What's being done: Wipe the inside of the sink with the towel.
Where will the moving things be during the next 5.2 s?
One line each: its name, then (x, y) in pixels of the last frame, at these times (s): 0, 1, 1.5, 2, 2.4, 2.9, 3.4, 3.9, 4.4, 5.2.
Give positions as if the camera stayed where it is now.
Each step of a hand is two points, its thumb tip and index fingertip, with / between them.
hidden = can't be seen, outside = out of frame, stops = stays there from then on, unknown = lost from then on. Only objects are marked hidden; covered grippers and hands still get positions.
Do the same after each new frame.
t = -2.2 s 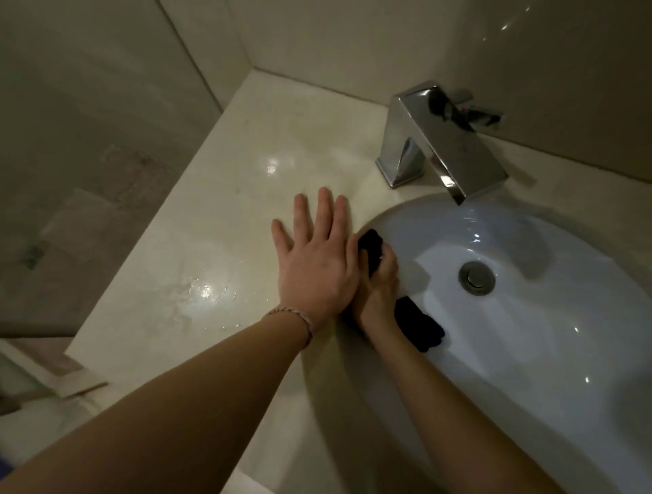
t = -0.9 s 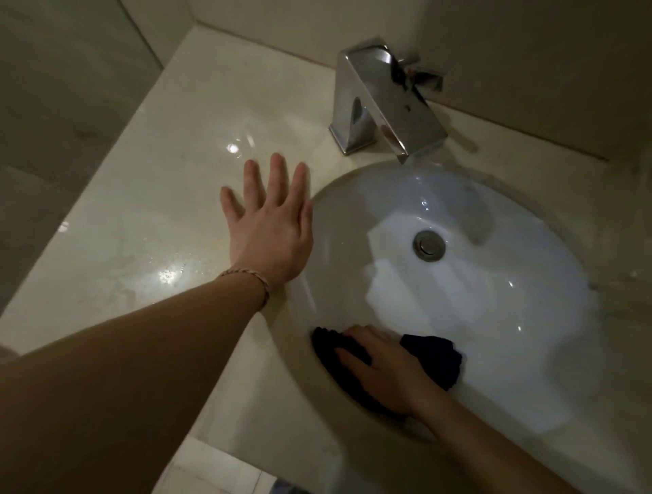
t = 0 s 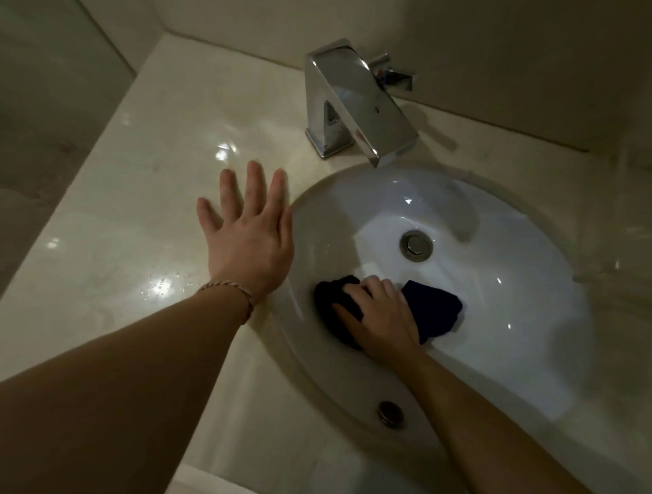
dark blue towel: (392, 308) (341, 284) (337, 242) (333, 201) (339, 313) (337, 312) (402, 370) (485, 325) (482, 290) (484, 287)
left hand: (287, 208)/(276, 169) (289, 210)/(276, 170) (287, 207)/(276, 169) (286, 207)/(275, 169) (287, 209)/(277, 171) (288, 210)/(279, 170) (286, 213)/(276, 177) (395, 288)/(383, 247) (384, 287)/(366, 251) (378, 288)/(362, 256)
right hand: (339, 302)/(346, 291) (298, 234)/(305, 232) unknown

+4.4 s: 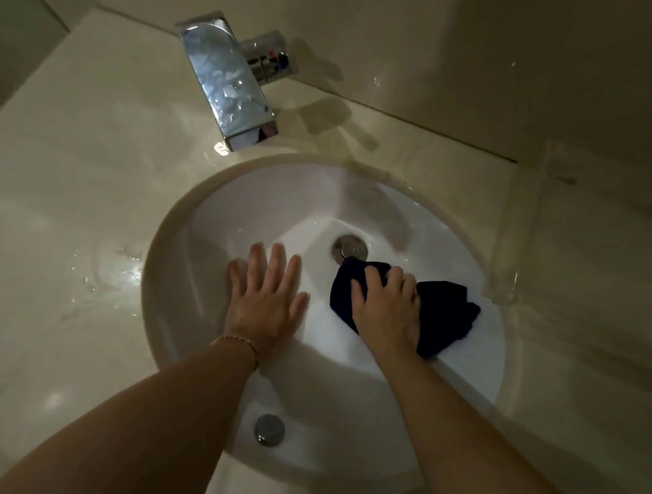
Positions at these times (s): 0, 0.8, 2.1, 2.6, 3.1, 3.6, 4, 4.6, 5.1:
dark blue towel: (413, 306) (415, 302) hidden hidden (396, 218) (338, 277) (397, 315) (420, 343) (405, 404)

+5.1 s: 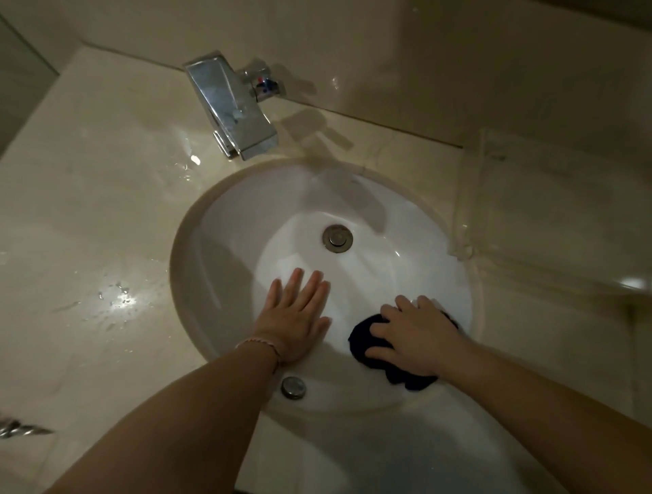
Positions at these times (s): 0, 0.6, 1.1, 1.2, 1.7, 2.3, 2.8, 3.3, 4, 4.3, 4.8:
dark blue towel: (397, 351) (395, 303) (392, 285) (393, 284) (376, 363) (383, 352) (329, 377) (207, 281) (227, 325) (220, 311) (228, 320)
left hand: (328, 316)/(326, 278) (328, 314)/(327, 277) (327, 312)/(320, 274) (326, 313)/(320, 275) (326, 311)/(319, 275) (324, 313)/(320, 276) (229, 263)/(226, 215) (163, 234)/(154, 196) stops
right hand: (368, 345)/(375, 328) (368, 285)/(375, 278) (367, 272)/(377, 263) (368, 268)/(378, 259) (342, 346)/(349, 332) (354, 325)/(364, 316) (310, 329)/(323, 344) (205, 233)/(213, 239) (211, 280)/(219, 296) (207, 269)/(211, 284) (215, 282)/(224, 298)

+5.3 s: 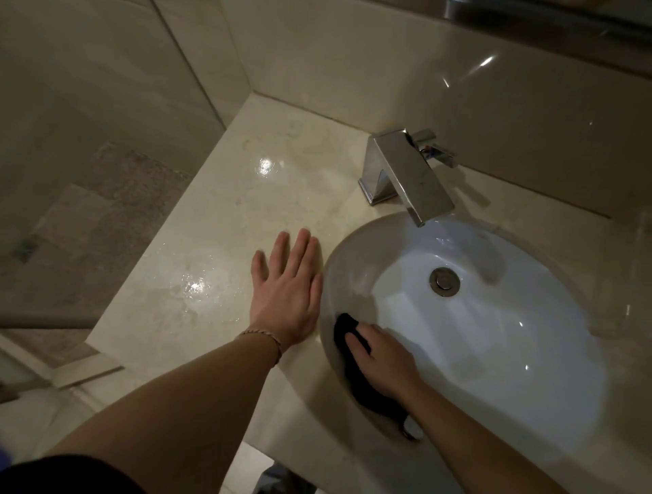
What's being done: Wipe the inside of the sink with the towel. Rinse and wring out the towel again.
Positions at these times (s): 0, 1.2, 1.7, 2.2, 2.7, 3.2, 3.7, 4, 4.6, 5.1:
dark blue towel: (364, 372) (335, 315) (340, 334) (336, 293) (343, 342) (347, 350) (335, 314) (371, 377) (362, 328) (469, 335)
right hand: (348, 335)/(351, 340) (345, 277)/(346, 279) (345, 300)/(342, 305) (353, 258)/(349, 257) (339, 303)/(340, 315) (343, 313)/(345, 324) (339, 281)/(341, 282) (364, 340)/(369, 339) (355, 305)/(363, 302) (476, 306)/(492, 314)

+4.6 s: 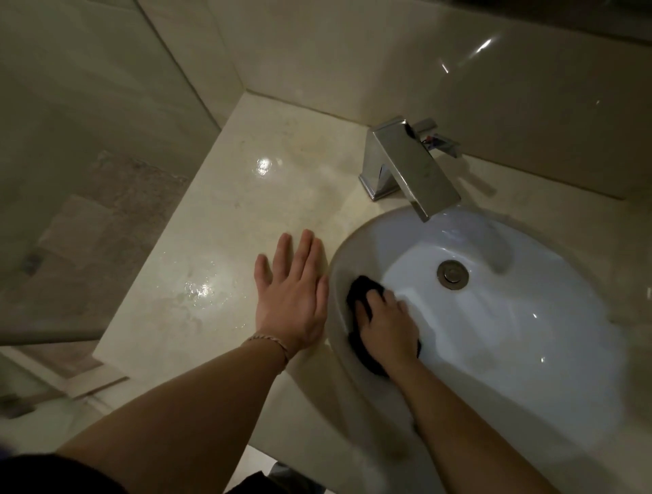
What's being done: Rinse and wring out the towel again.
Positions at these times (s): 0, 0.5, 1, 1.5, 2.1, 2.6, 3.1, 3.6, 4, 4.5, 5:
dark blue towel: (371, 326) (481, 328) (366, 331) (429, 334) (391, 355) (421, 335) (433, 306) (429, 273) stops
left hand: (324, 276)/(314, 238) (323, 275)/(313, 237) (324, 276)/(314, 237) (325, 275)/(315, 237) (327, 276)/(315, 238) (405, 299)/(427, 312) (423, 254)/(445, 279) (404, 224)/(408, 259) (405, 213)/(414, 233) (405, 215)/(418, 238) (409, 216)/(424, 233)
right hand: (362, 303)/(370, 300) (487, 298)/(503, 304) (356, 312)/(366, 304) (419, 308)/(431, 306) (396, 315)/(402, 317) (429, 293)/(429, 302) (449, 263)/(449, 264) (450, 144)/(443, 157) (452, 140)/(436, 153) (473, 140)/(454, 168) (445, 220)/(416, 240)

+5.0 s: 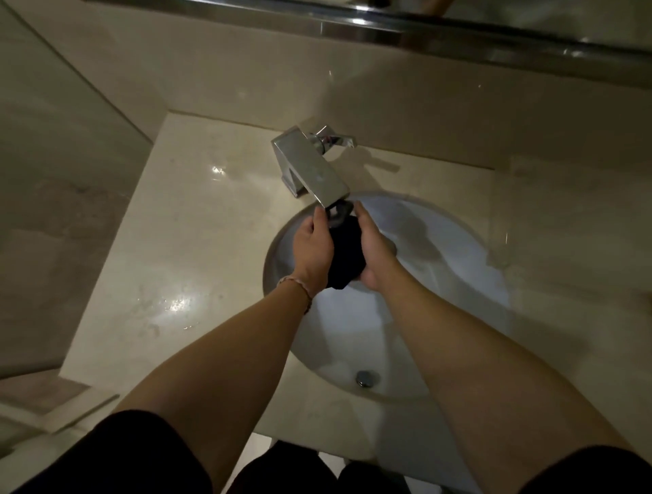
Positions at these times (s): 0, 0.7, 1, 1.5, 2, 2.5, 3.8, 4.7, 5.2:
dark blue towel: (345, 252) (344, 238) (332, 243) (339, 246) (336, 237) (330, 234) (343, 245) (340, 249) (352, 248)
left hand: (323, 207)/(340, 219) (339, 206)/(342, 228) (318, 212)/(333, 229) (324, 214)/(339, 229) (315, 194)/(341, 209) (317, 203)/(327, 216) (330, 214)/(335, 227) (328, 217)/(338, 227) (337, 215)/(347, 226)
right hand: (351, 207)/(332, 226) (351, 212)/(346, 224) (338, 207)/(335, 222) (343, 210)/(336, 222) (351, 195)/(343, 206) (348, 203)/(347, 205) (359, 209)/(351, 226) (355, 209)/(348, 224) (364, 207)/(358, 224)

